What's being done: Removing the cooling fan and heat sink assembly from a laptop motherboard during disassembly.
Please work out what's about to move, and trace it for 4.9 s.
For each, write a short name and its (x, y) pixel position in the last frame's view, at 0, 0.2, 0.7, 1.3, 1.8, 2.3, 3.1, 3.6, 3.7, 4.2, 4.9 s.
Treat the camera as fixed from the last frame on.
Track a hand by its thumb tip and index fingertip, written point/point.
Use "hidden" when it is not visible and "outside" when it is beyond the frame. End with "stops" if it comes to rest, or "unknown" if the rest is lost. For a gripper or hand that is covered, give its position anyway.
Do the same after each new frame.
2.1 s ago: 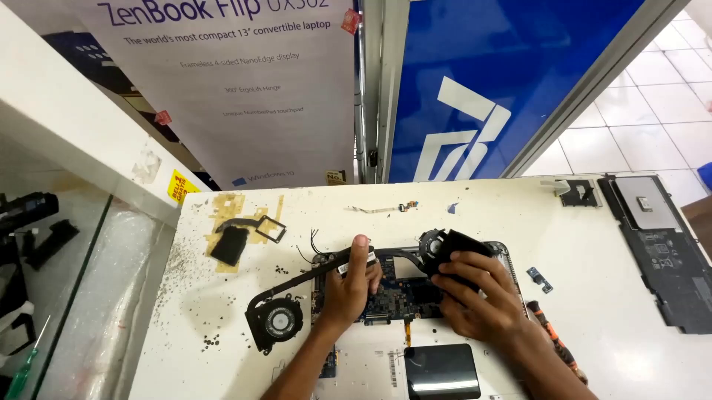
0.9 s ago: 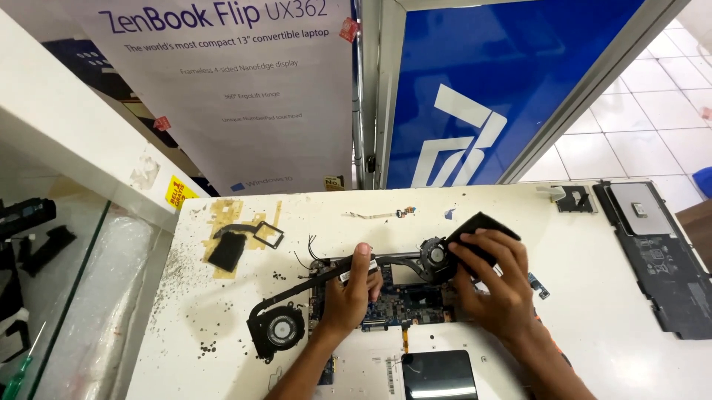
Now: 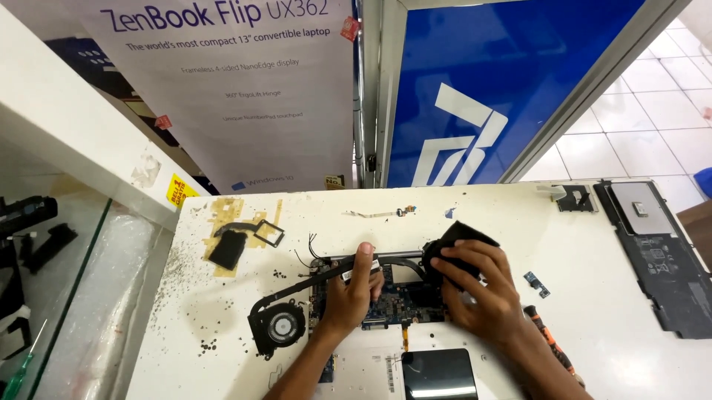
dual cooling fan and heat sink assembly: (339, 269) (340, 270) (341, 269) (340, 270) (336, 269) (335, 258) (336, 259) (338, 262) (338, 262) (338, 260) (326, 249)
flat black brush: (464, 246) (479, 239) (468, 251) (470, 244) (472, 236) (484, 245) (469, 256) (470, 257) (470, 258) (472, 257) (482, 252)
left hand: (370, 252)/(371, 298) (372, 252)/(371, 298) (372, 252)/(372, 303) (372, 253)/(373, 297) (365, 252)/(367, 301) (355, 235)/(358, 287) (386, 247)/(392, 248) (388, 253)/(397, 265) (387, 253)/(396, 264) (386, 251)/(394, 259) (355, 237)/(360, 245)
right hand: (447, 274)/(437, 262) (463, 260)/(455, 248) (456, 277)/(446, 277) (449, 270)/(443, 261) (452, 259)/(440, 252) (459, 267)/(451, 267) (451, 274)/(446, 267) (451, 281)/(448, 273) (450, 281)/(446, 273) (458, 271)/(450, 272) (463, 268)/(460, 259)

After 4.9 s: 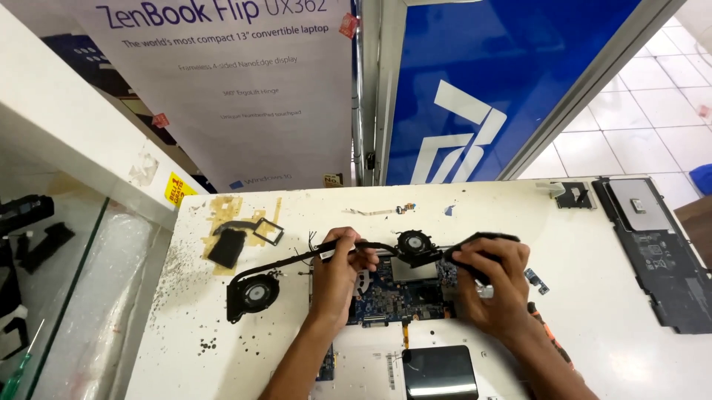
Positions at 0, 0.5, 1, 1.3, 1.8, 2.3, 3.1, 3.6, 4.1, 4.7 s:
dual cooling fan and heat sink assembly: (326, 247) (344, 259) (346, 261) (349, 258) (352, 259) (355, 255) (350, 248) (346, 255) (336, 250) (330, 256)
flat black brush: (482, 248) (480, 259) (475, 266) (475, 276) (489, 268) (489, 267) (483, 272) (479, 268) (495, 250) (457, 247)
left hand: (354, 235)/(360, 242) (370, 244)/(385, 255) (379, 248)/(398, 257) (383, 249)/(404, 261) (386, 251)/(395, 261) (383, 249)/(397, 250) (362, 240)/(382, 229) (372, 241)/(396, 254) (355, 232)/(385, 241) (345, 229)/(376, 237)
right hand: (463, 264)/(460, 255) (429, 278)/(432, 261) (422, 283)/(431, 268) (427, 284)/(431, 275) (430, 283)/(448, 280) (432, 285)/(445, 283) (429, 289)/(447, 291) (424, 288)/(445, 289) (440, 268)/(474, 235) (440, 271)/(443, 260)

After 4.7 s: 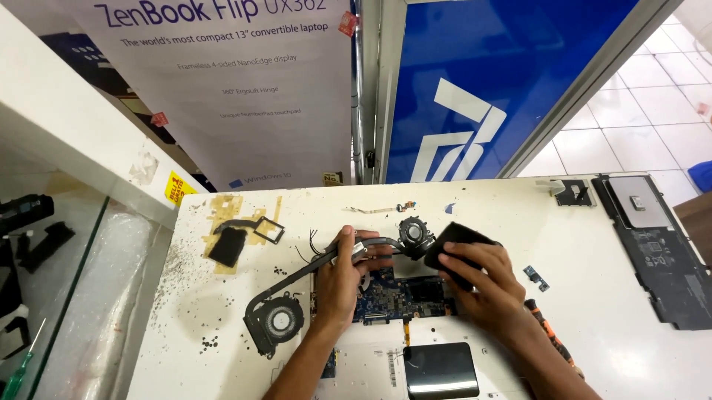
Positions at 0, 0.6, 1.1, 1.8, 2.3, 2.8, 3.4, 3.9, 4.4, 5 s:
flat black brush: (458, 246) (458, 245) (463, 241) (472, 238) (478, 238) (477, 238) (480, 235) (468, 239) (477, 235) (472, 241)
left hand: (347, 228)/(378, 236) (347, 232)/(376, 239) (348, 231)/(377, 240) (359, 235)/(388, 247) stops
right hand: (442, 269)/(445, 259) (434, 270)/(438, 252) (439, 269)/(443, 254) (451, 265)/(450, 257) (457, 264)/(456, 257) (455, 263)/(457, 253) (463, 253)/(459, 246) (449, 267)/(442, 256) (466, 258)/(450, 251) (461, 267)/(445, 264)

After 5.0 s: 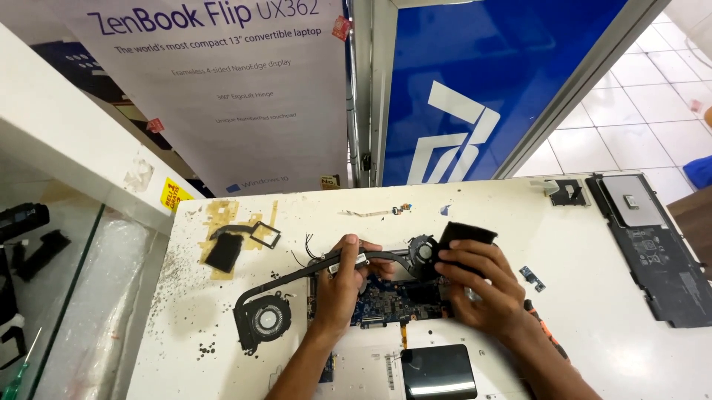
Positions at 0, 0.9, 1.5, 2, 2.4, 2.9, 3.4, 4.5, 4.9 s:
flat black brush: (465, 243) (477, 245) (454, 253) (452, 254) (463, 251) (457, 253) stops
right hand: (455, 270)/(439, 267) (468, 273)/(451, 272) (445, 288)/(428, 282) (441, 288)/(427, 285) (456, 280)/(438, 279) (447, 286)/(434, 282) (447, 285)/(430, 282) (449, 279)/(437, 276) (442, 284)/(432, 277)

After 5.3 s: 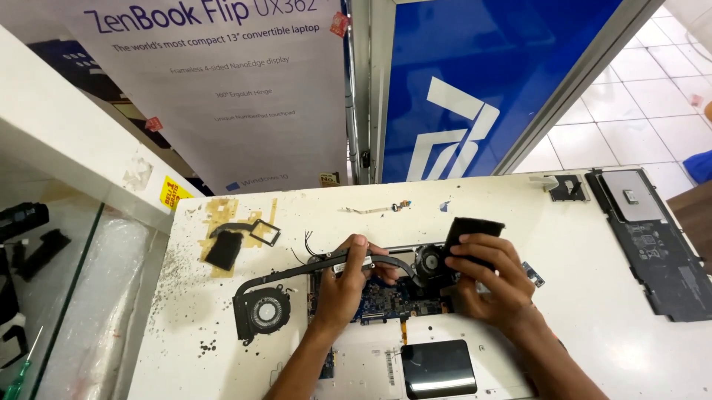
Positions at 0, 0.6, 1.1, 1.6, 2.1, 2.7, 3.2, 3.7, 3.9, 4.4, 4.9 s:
flat black brush: (472, 239) (463, 244) (469, 240) (470, 239) (461, 242) (440, 256) (444, 256) (447, 255) (469, 245) (471, 243) (464, 250)
right hand: (464, 264)/(451, 262) (457, 271)/(441, 269) (463, 266)/(447, 264) (464, 264)/(450, 259) (454, 264)/(436, 266) (429, 292)/(417, 286) (424, 296)/(420, 283) (426, 292)/(420, 281) (448, 268)/(444, 258) (448, 268)/(443, 260) (440, 280)/(438, 272)

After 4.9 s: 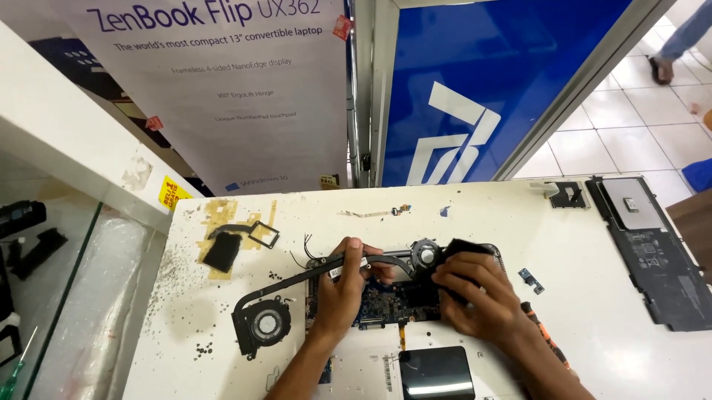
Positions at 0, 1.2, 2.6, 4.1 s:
dual cooling fan and heat sink assembly: (334, 262) (334, 262) (349, 271) (348, 269)
flat black brush: (464, 256) (477, 246) (466, 248) (479, 239)
left hand: (356, 244)/(382, 255) (358, 244)/(379, 255) (378, 251)/(398, 267) (376, 250)/(396, 265)
right hand: (440, 286)/(438, 278) (457, 267)/(452, 261) (439, 278)/(437, 260) (458, 259)/(455, 248)

